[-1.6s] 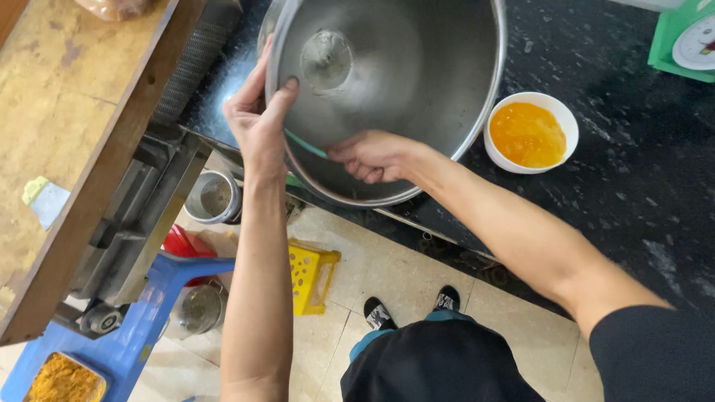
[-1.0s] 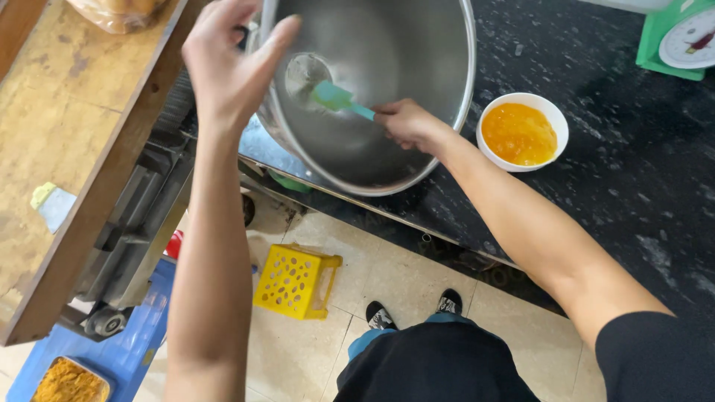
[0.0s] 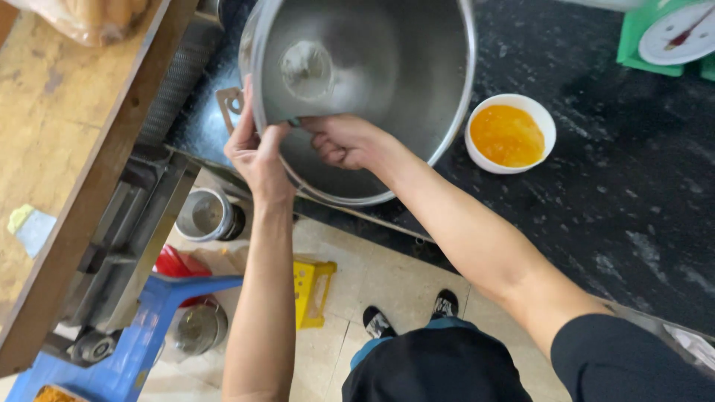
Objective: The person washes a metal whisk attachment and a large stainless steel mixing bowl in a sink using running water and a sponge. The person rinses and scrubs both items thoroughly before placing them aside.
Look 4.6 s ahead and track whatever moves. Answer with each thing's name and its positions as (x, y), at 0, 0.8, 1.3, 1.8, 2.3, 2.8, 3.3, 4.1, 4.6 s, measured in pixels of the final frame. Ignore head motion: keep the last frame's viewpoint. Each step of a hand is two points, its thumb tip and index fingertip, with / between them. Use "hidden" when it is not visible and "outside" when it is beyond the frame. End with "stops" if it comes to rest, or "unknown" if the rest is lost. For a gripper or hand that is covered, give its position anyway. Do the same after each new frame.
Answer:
large stainless steel mixing bowl: (362, 89) (305, 7) (321, 21) stops
teal silicone spatula: (295, 122) (536, 125) (513, 119) (529, 124) (523, 137) (509, 151) (515, 142) (524, 145) (518, 151)
left hand: (282, 127)/(254, 81) (262, 24)/(234, 13) (512, 163)/(513, 162) (507, 160)/(515, 167) (506, 173)/(512, 171) (494, 182)/(500, 180) (492, 171)/(500, 177) (506, 177)/(510, 180) (497, 182)/(500, 189)
right hand: (304, 123)/(301, 131) (547, 178)/(570, 145) (510, 180)/(555, 148) (536, 166)/(507, 157) (538, 158)/(516, 140) (550, 137)/(523, 129) (595, 136)/(552, 147) (530, 159)/(505, 140) (544, 137)/(520, 121)

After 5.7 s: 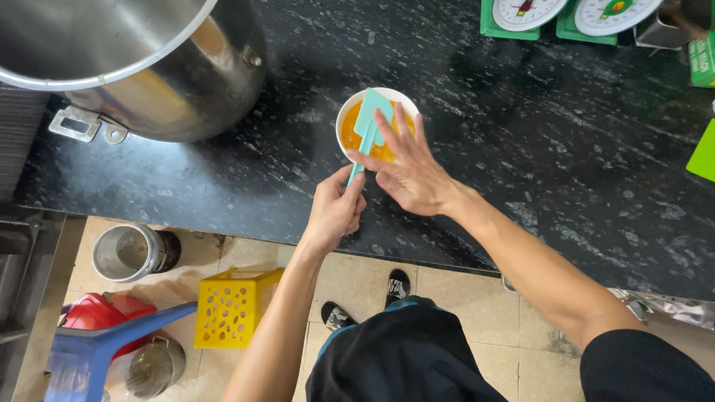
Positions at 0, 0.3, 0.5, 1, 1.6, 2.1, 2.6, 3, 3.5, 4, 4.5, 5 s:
teal silicone spatula: (369, 134) (369, 138) (368, 141) (375, 145) (355, 146) (320, 72) (127, 28) hidden hidden hidden hidden hidden
white bowl of orange sauce: (378, 127) (378, 127) (378, 127) (378, 127) (378, 127) (378, 127) (378, 127) (379, 129) (389, 144) (388, 149) (393, 150) (400, 139)
left hand: (362, 174)/(368, 164) (359, 182)/(368, 162) (359, 185)/(369, 163) (361, 191)/(371, 168) (343, 187)/(352, 170) (303, 121)/(312, 110) (149, 25)/(116, 1) (349, 97)/(344, 91) (347, 137)/(347, 135) (347, 144)/(346, 136) (373, 110)/(378, 105) (362, 121)/(368, 113)
right hand: (375, 176)/(349, 160) (372, 170)/(348, 150) (373, 166)/(351, 145) (383, 152)/(363, 125) (412, 109)/(394, 97) (459, 115)/(433, 111) (435, 115)/(425, 98) (440, 103)/(432, 101) (427, 105)/(435, 130) (408, 193)/(400, 164) (448, 122)/(407, 110) (461, 138)/(434, 121)

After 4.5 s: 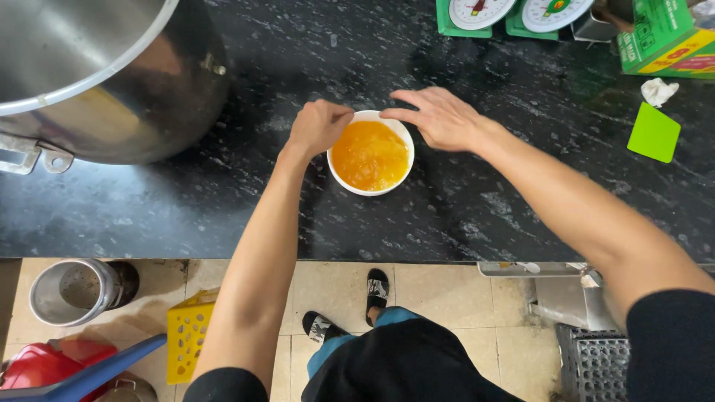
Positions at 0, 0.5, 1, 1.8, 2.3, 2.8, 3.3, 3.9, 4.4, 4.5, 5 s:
white bowl of orange sauce: (370, 153) (377, 141) (382, 145) (387, 152) (389, 134) (394, 129) (393, 130) (383, 137) (201, 363) outside outside
long metal spoon: outside outside outside outside outside outside (456, 81) (422, 101) (174, 376) outside outside
left hand: (347, 114)/(351, 108) (337, 126)/(342, 118) (343, 145)/(345, 137) (350, 146)/(349, 141) (352, 135)/(350, 130) (357, 131)/(350, 127) (354, 132)/(348, 130) (349, 143)/(348, 140) outside/(152, 384) outside outside
right hand: (422, 121)/(382, 112) (434, 136)/(407, 121) (418, 203)/(417, 162) (433, 219)/(404, 185) (513, 7)/(539, 1) (518, 21)/outside (455, 91)/(456, 52) (442, 93)/(410, 86) (222, 262)/(189, 266) (139, 364)/(110, 373) outside

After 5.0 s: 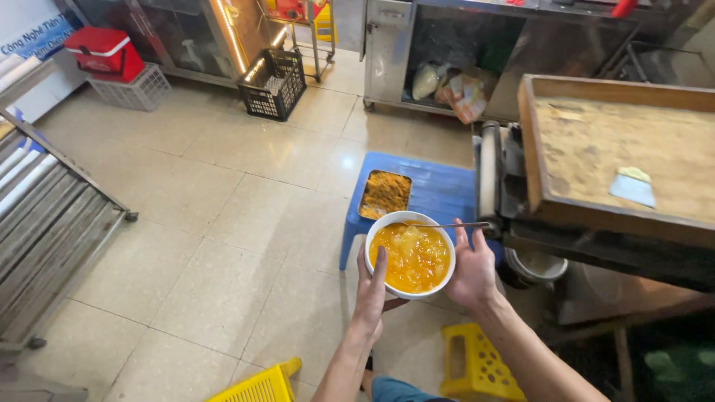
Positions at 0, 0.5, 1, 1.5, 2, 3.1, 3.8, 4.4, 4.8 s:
white bowl of orange sauce: (410, 255) (313, 95) (315, 13) outside outside outside outside outside hidden
long metal spoon: (442, 226) (329, 66) outside outside outside outside outside hidden hidden
left hand: (379, 249)/(372, 234) (280, 94)/(298, 110) (292, 5)/(309, 29) outside outside outside outside outside outside
right hand: (481, 225)/(449, 216) (364, 85)/(348, 89) (361, 15)/(353, 20) outside outside outside outside outside outside

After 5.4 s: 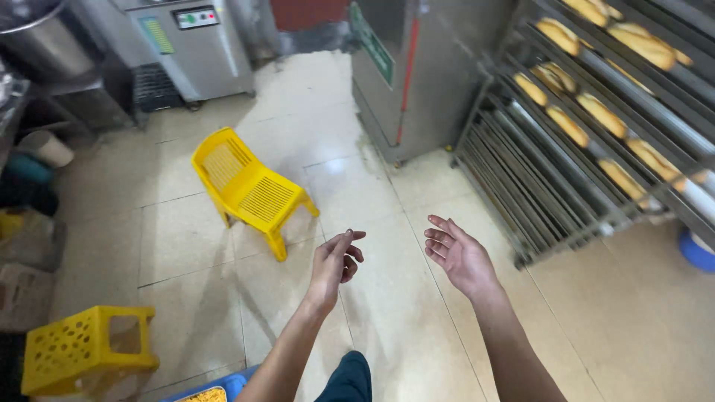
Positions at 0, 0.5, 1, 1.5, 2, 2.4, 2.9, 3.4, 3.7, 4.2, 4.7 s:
left hand: (348, 233)/(363, 236) (288, 74)/(298, 76) outside outside outside outside outside outside outside outside outside
right hand: (451, 222)/(431, 221) (333, 55)/(322, 61) outside outside outside outside outside outside outside outside outside

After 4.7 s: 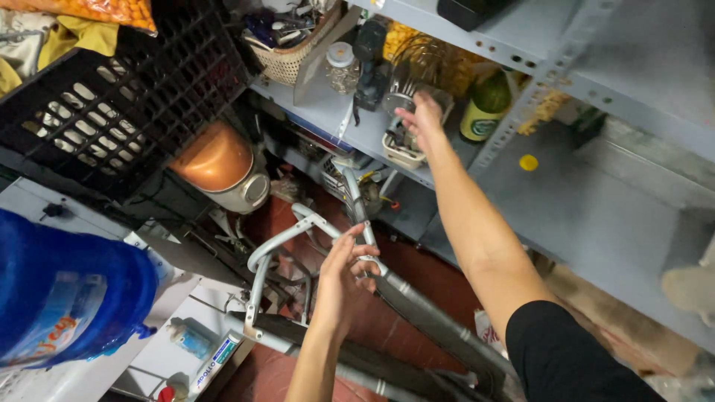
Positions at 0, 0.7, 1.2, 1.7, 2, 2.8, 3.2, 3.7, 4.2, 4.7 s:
metal whisk attachment: (416, 76) (402, 99) (199, 383) outside hidden hidden hidden hidden hidden hidden
left hand: (346, 240)/(361, 227) (316, 274)/(330, 262) outside outside outside unknown
right hand: (417, 95)/(416, 91) (407, 116)/(409, 105) (270, 339)/(261, 343) outside outside unknown

